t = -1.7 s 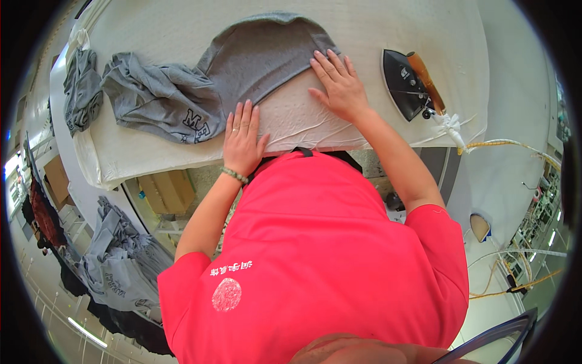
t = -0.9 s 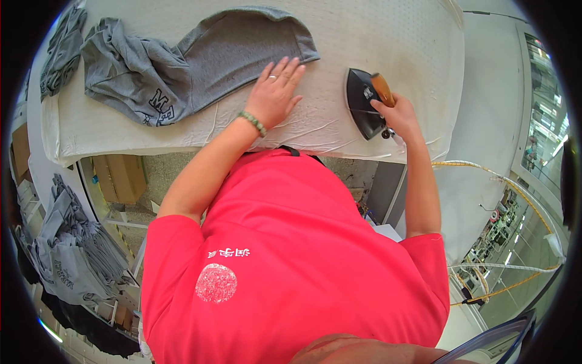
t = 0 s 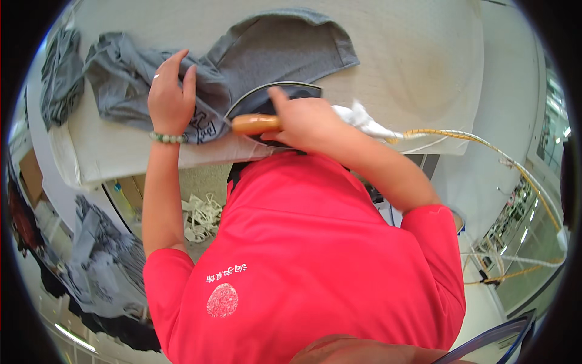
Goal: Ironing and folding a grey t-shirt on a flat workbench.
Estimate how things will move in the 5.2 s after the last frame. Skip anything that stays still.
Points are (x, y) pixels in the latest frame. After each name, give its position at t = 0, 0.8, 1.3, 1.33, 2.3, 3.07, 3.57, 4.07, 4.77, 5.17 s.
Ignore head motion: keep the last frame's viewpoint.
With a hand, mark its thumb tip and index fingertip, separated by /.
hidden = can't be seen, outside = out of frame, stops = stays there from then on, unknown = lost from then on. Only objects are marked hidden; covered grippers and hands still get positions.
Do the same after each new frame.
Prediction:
grey hooded shirt with black lettering: (207, 80) (164, 88) (218, 83) (220, 82) (167, 87) (165, 79) hidden (288, 98) outside (216, 36)
black steam iron with wooden handle: (268, 111) (253, 58) (373, 54) (380, 64) (306, 82) (395, 57) (434, 79) stops
left hand: (194, 66)/(188, 55) (216, 42)/(208, 48) (216, 46)/(209, 46) (218, 44)/(210, 44) (161, 148)/(161, 142) (195, 87)/(205, 89) unknown
right hand: (274, 132)/(288, 106) (245, 82)/(270, 65) (376, 44)/(388, 57) (385, 55)/(394, 68) (311, 86)/(320, 59) (402, 54)/(407, 49) (435, 51)/(462, 37) (421, 68)/(403, 58) (488, 87)/(487, 75) (404, 94)/(411, 92)

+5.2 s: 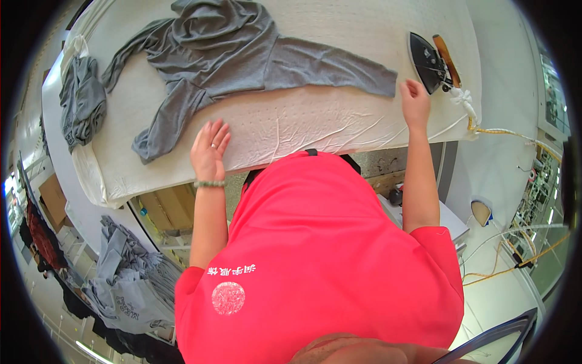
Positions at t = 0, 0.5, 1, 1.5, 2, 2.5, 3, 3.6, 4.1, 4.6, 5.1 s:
grey hooded shirt with black lettering: (223, 59) (226, 53) (230, 93) (242, 95) (243, 90) (244, 95) (255, 93) (276, 92) (274, 93) (279, 95) (272, 100)
black steam iron with wooden handle: (431, 63) (431, 63) (431, 63) (431, 63) (431, 63) (431, 63) (431, 63) (431, 63) (424, 66) (419, 84) (400, 111)
left hand: (200, 127)/(210, 123) (204, 81)/(205, 84) (209, 141)/(212, 143) (297, 119)/(300, 100) (302, 102)/(298, 81) (355, 106)/(354, 84) (324, 102)/(323, 84) (385, 106)/(393, 92) (387, 106)/(392, 90) (394, 110)/(395, 89) (391, 85)/(389, 78)
right hand: (404, 84)/(410, 81) (378, 81)/(380, 77) (412, 93)/(406, 74) (391, 106)/(390, 80) (395, 110)/(387, 92) (399, 107)/(399, 90) (383, 113)/(387, 96) (387, 124)/(390, 107) (433, 60)/(439, 54) (428, 79)/(427, 74) (410, 118)/(405, 103)

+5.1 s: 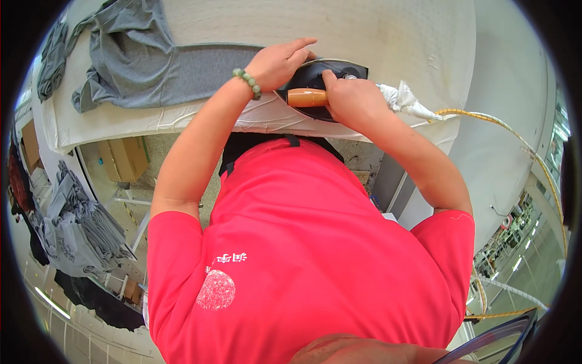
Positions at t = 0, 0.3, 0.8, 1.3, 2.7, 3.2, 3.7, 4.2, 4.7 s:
grey hooded shirt with black lettering: (156, 66) (157, 68) (154, 69) (150, 70) (212, 48) hidden (149, 41) (156, 40) (128, 28)
black steam iron with wooden handle: (320, 89) (332, 69) (215, 43) (197, 75) (392, 45) stops
left hand: (304, 53)/(312, 47) (260, 66)/(255, 47) (192, 95)/(180, 84) (171, 104)/(174, 110) (160, 135)/(162, 126) unknown
right hand: (332, 100)/(330, 80) (339, 66)/(344, 57) (213, 36)/(224, 27) (204, 83)/(204, 65) outside outside (339, 70)/(346, 70) (320, 76)/(332, 77) (334, 29)/(341, 19)

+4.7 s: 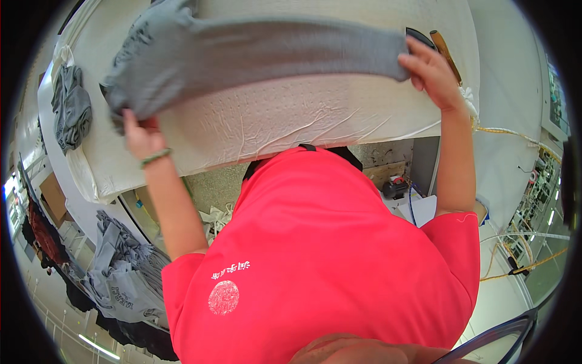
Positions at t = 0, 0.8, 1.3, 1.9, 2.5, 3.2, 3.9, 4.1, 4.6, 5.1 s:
grey hooded shirt with black lettering: (195, 56) (223, 70) (222, 66) (220, 61) (242, 63) (250, 72) (250, 76) (245, 76) (224, 84) (205, 78)
black steam iron with wooden handle: (429, 45) (429, 45) (429, 45) (429, 45) (429, 45) (424, 60) (401, 93) (393, 90) (321, 63) (286, 54)
left hand: (130, 108)/(134, 101) (224, 114)/(217, 111) (290, 94)/(292, 72) (283, 84)/(279, 62) (368, 101)/(376, 81) (379, 100)/(382, 79) (377, 97)/(383, 64) (362, 89)/(367, 69) (281, 88)/(272, 72) (246, 113)/(240, 103)
right hand: (404, 58)/(398, 44) (378, 101)/(373, 84) (362, 110)/(363, 85) (318, 96)/(320, 70) (382, 102)/(384, 89) (434, 56)/(441, 47) (410, 95)/(407, 80) (403, 91)/(400, 79) (327, 56)/(330, 48) (296, 52)/(288, 39)

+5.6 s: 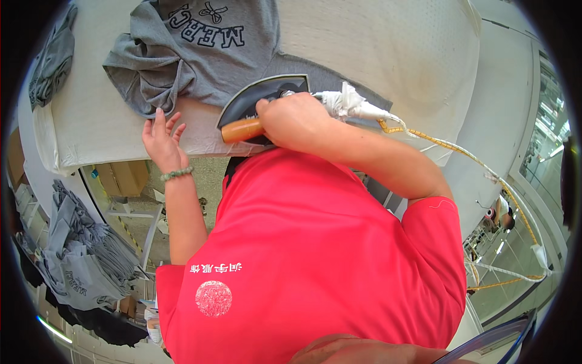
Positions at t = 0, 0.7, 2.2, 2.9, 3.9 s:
grey hooded shirt with black lettering: (218, 56) (218, 56) (206, 55) (320, 80) (325, 65)
black steam iron with wooden handle: (259, 109) (409, 91) (429, 92) stops
left hand: (156, 111)/(159, 111) (242, 67)/(262, 55) (135, 87)/(136, 88) outside (241, 44)/(241, 35)
right hand: (275, 118)/(280, 108) (416, 87)/(419, 86) (399, 97)/(404, 83) (431, 146)/(430, 141) (390, 92)/(389, 86)

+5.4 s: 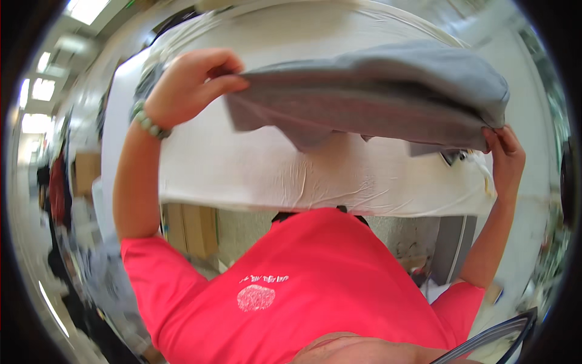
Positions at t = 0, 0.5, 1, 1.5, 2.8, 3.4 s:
grey hooded shirt with black lettering: (373, 96) (323, 125) (469, 131) (340, 114) (327, 124) (336, 121)
left hand: (238, 80)/(235, 74) (268, 4)/outside outside (293, 49)/(297, 50) (293, 191)/(294, 193) (319, 119)/(330, 102)
right hand: (491, 136)/(491, 135) (456, 235)/(452, 238) (517, 225)/(517, 220) (292, 178)/(296, 177) (389, 158)/(396, 156) (387, 163)/(392, 160)

